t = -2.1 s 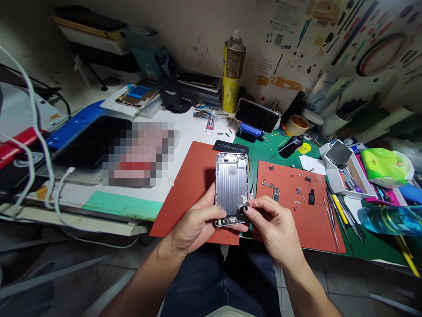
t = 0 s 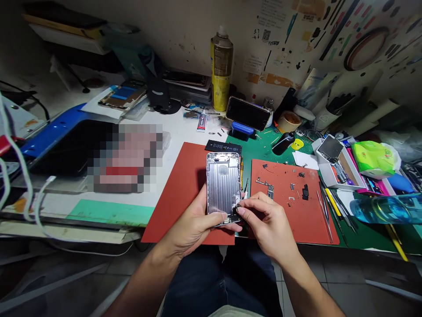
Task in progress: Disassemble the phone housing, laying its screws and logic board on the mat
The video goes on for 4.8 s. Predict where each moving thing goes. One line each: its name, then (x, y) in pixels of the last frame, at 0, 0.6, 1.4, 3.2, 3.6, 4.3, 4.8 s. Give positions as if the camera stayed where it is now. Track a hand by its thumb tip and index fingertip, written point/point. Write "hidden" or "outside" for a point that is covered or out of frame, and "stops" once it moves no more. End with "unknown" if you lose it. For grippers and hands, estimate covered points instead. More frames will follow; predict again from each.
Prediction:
silver phone housing: (224, 188) (223, 187) (224, 189) (228, 262) (238, 303) stops
left hand: (233, 213)/(229, 184) (233, 214)/(229, 185) (232, 217)/(229, 185) (208, 229)/(212, 212) (237, 258)/(239, 244) (237, 255)/(241, 246) (236, 254)/(243, 244)
right hand: (239, 207)/(234, 209) (237, 207)/(233, 206) (254, 200)/(254, 192) unknown

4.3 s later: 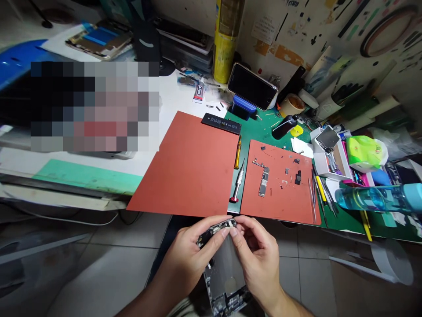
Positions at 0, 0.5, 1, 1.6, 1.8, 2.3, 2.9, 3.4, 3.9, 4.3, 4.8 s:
left hand: (228, 228)/(233, 221) (227, 226)/(235, 219) (226, 225)/(232, 217) (223, 225)/(231, 218) (221, 228)/(228, 220) (222, 226)/(226, 221) (217, 226)/(226, 220) (220, 225)/(228, 219) (221, 223)/(227, 219) stops

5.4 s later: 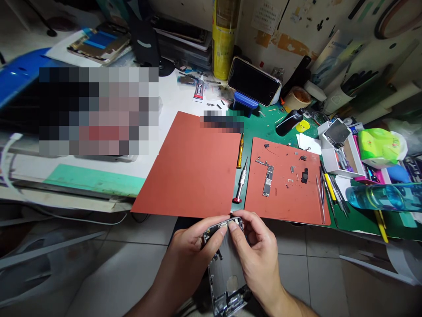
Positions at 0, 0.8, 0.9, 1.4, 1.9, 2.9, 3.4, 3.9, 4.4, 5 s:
left hand: (225, 227)/(233, 222) (224, 227)/(232, 221) (224, 227)/(232, 221) (224, 227)/(231, 222) (224, 226)/(230, 221) (221, 226)/(224, 218) (218, 224)/(225, 222) (223, 229)/(231, 228) stops
right hand: (232, 223)/(230, 217) (233, 224)/(230, 216) (233, 224)/(230, 217) (232, 223)/(229, 217) (231, 228)/(230, 216) (233, 239)/(228, 235) (233, 240)/(226, 239) (235, 229)/(230, 222) stops

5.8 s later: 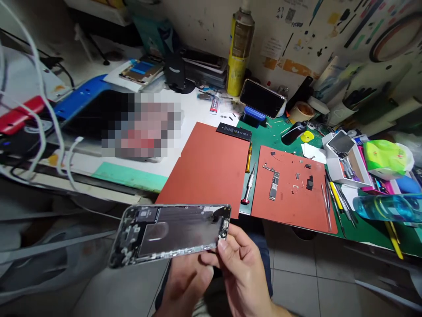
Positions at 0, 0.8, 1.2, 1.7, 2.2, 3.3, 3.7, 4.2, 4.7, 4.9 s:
silver phone housing: (173, 233) (187, 209) (183, 210) (183, 210) (186, 209) (204, 207) stops
left hand: (206, 252)/(201, 222) (223, 224)/(219, 223) (221, 227)/(221, 227) (221, 228)/(219, 223) (221, 226)/(221, 223) (226, 223)/(215, 219) (226, 224)/(216, 219) (225, 224)/(215, 219) stops
right hand: (221, 241)/(215, 226) (231, 224)/(226, 222) (230, 222)/(225, 223) (228, 223)/(224, 225) (227, 225)/(224, 226) (232, 219)/(224, 223) (231, 219)/(225, 223) (234, 220)/(225, 221) stops

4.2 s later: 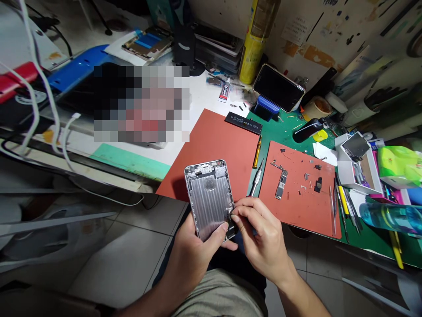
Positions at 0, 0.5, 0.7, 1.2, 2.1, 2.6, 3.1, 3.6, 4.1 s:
left hand: (229, 220)/(218, 214) (228, 219)/(216, 211) (226, 219)/(215, 211) (228, 218)/(216, 209) (226, 222)/(214, 221) (226, 221)/(212, 211) (231, 220)/(216, 209) (229, 221)/(217, 210) (228, 215)/(222, 208)
right hand: (240, 217)/(230, 218) (237, 217)/(228, 218) (238, 217)/(227, 217) (237, 218)/(238, 204) (234, 222)/(236, 210) (234, 220)/(236, 207) (239, 221)/(232, 211) (239, 222)/(231, 211) (240, 227)/(234, 216)

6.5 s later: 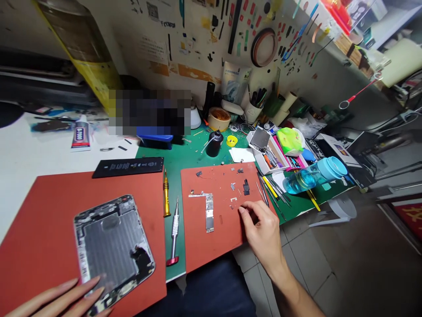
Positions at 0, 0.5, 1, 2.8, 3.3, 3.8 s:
tiny black phone part: hidden hidden hidden hidden (213, 236) outside
right hand: (244, 209)/(239, 208) (249, 210)/(245, 209) (234, 219)/(235, 219) (235, 209)/(231, 211) (218, 235)/(215, 244) outside

